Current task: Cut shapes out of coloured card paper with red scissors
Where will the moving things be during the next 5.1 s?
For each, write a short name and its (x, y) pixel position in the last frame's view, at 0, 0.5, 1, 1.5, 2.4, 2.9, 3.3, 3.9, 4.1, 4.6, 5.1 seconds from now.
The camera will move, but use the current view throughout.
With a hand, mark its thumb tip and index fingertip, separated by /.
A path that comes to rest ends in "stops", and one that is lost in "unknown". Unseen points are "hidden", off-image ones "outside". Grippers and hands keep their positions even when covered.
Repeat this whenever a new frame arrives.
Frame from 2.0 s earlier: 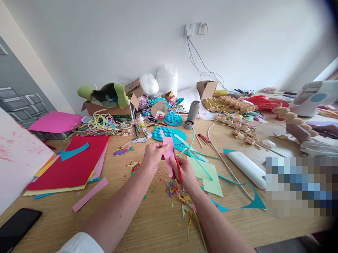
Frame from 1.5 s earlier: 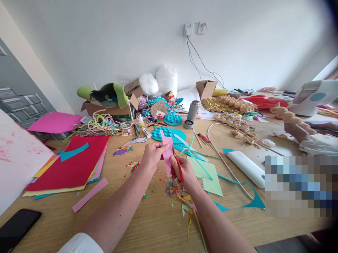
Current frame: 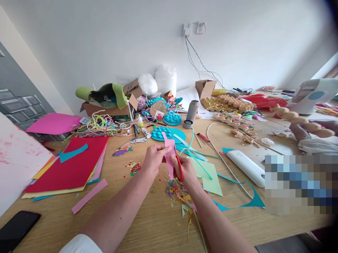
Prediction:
red-handled scissors: (178, 165) (178, 165) (177, 165) (177, 165) (178, 165) (179, 165) (179, 164) (180, 164) (180, 164) (183, 162) (188, 159)
irregular stepped pink card piece: (170, 154) (169, 155) (169, 155) (169, 155) (169, 157) (170, 158) (169, 157) (170, 159) (170, 160) (172, 161) (156, 152)
left hand: (175, 147)/(172, 151) (174, 146)/(170, 149) (174, 146)/(170, 150) (173, 146)/(170, 151) (174, 148)/(171, 152) (174, 149)/(172, 154) (173, 149)/(171, 154) (175, 150)/(175, 152) (176, 150)/(177, 150) (174, 149)/(173, 151) (158, 143)/(158, 142)
right hand: (167, 156)/(172, 168) (166, 157)/(171, 170) (166, 158)/(171, 169) (166, 157)/(173, 169) (166, 157)/(174, 169) (167, 157)/(173, 167) (167, 157)/(173, 168) (168, 156)/(174, 168) (167, 156)/(175, 167) (180, 150)/(174, 170) (190, 145)/(182, 159)

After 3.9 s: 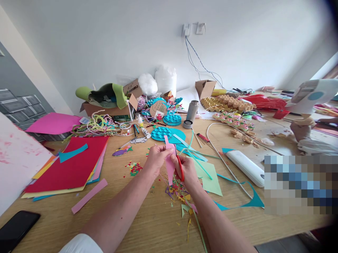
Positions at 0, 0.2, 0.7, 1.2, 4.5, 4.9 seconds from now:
red-handled scissors: (180, 164) (180, 164) (183, 162) (187, 159) (190, 158) (176, 164)
irregular stepped pink card piece: (170, 159) (170, 160) (172, 161) (156, 152) (70, 169) (70, 169)
rectangular pink card strip: (89, 196) (89, 196) (89, 196) (89, 196) hidden (127, 176)
left hand: (175, 150)/(175, 152) (176, 150)/(177, 150) (174, 149)/(173, 151) (158, 143)/(157, 142) (81, 198)/(86, 198) (127, 184)/(128, 186)
right hand: (167, 156)/(174, 168) (167, 156)/(175, 167) (180, 150)/(174, 170) (189, 145)/(181, 159) (196, 147)/(186, 159) (171, 157)/(168, 168)

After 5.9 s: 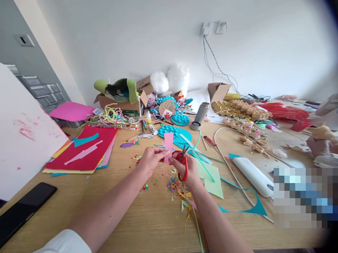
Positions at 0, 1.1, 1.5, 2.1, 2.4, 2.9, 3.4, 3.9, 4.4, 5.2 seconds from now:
rectangular pink card strip: (168, 146) (166, 134) (167, 134) (169, 136) stops
left hand: (173, 152)/(172, 154) (173, 137)/(171, 140) (174, 139)/(173, 141) (176, 147)/(175, 143) (176, 147)/(175, 143) (176, 147)/(174, 143) stops
right hand: (169, 159)/(173, 160) (170, 155)/(172, 167) (167, 158)/(173, 168) stops

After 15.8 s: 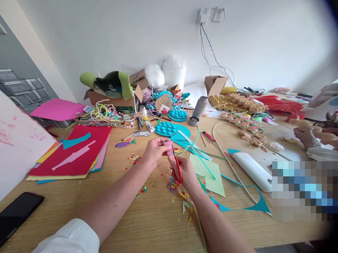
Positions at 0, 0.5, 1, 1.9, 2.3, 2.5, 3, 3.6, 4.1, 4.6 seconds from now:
red-handled scissors: (177, 164) (178, 164) (178, 164) (179, 164) (179, 163) (181, 162) (193, 156) (195, 156) (183, 159) (180, 162)
rectangular pink card strip: (169, 149) (170, 151) (170, 151) (171, 152) (172, 152) (171, 154) (166, 146) (154, 144) (147, 145) (165, 155)
left hand: (172, 147)/(171, 141) (173, 147)/(171, 142) (173, 147)/(171, 142) (172, 148)/(172, 142) (173, 148)/(172, 141) (172, 145)/(170, 140) (164, 138)/(163, 134) (156, 137)/(153, 133) (145, 133)/(143, 129) (164, 143)/(161, 139)
right hand: (165, 157)/(172, 169) (166, 156)/(173, 169) (165, 157)/(172, 168) (166, 155)/(172, 168) (167, 155)/(172, 168) (171, 152)/(175, 166) (187, 147)/(185, 158) (190, 147)/(186, 159) (171, 155)/(172, 158) (165, 158)/(171, 162)

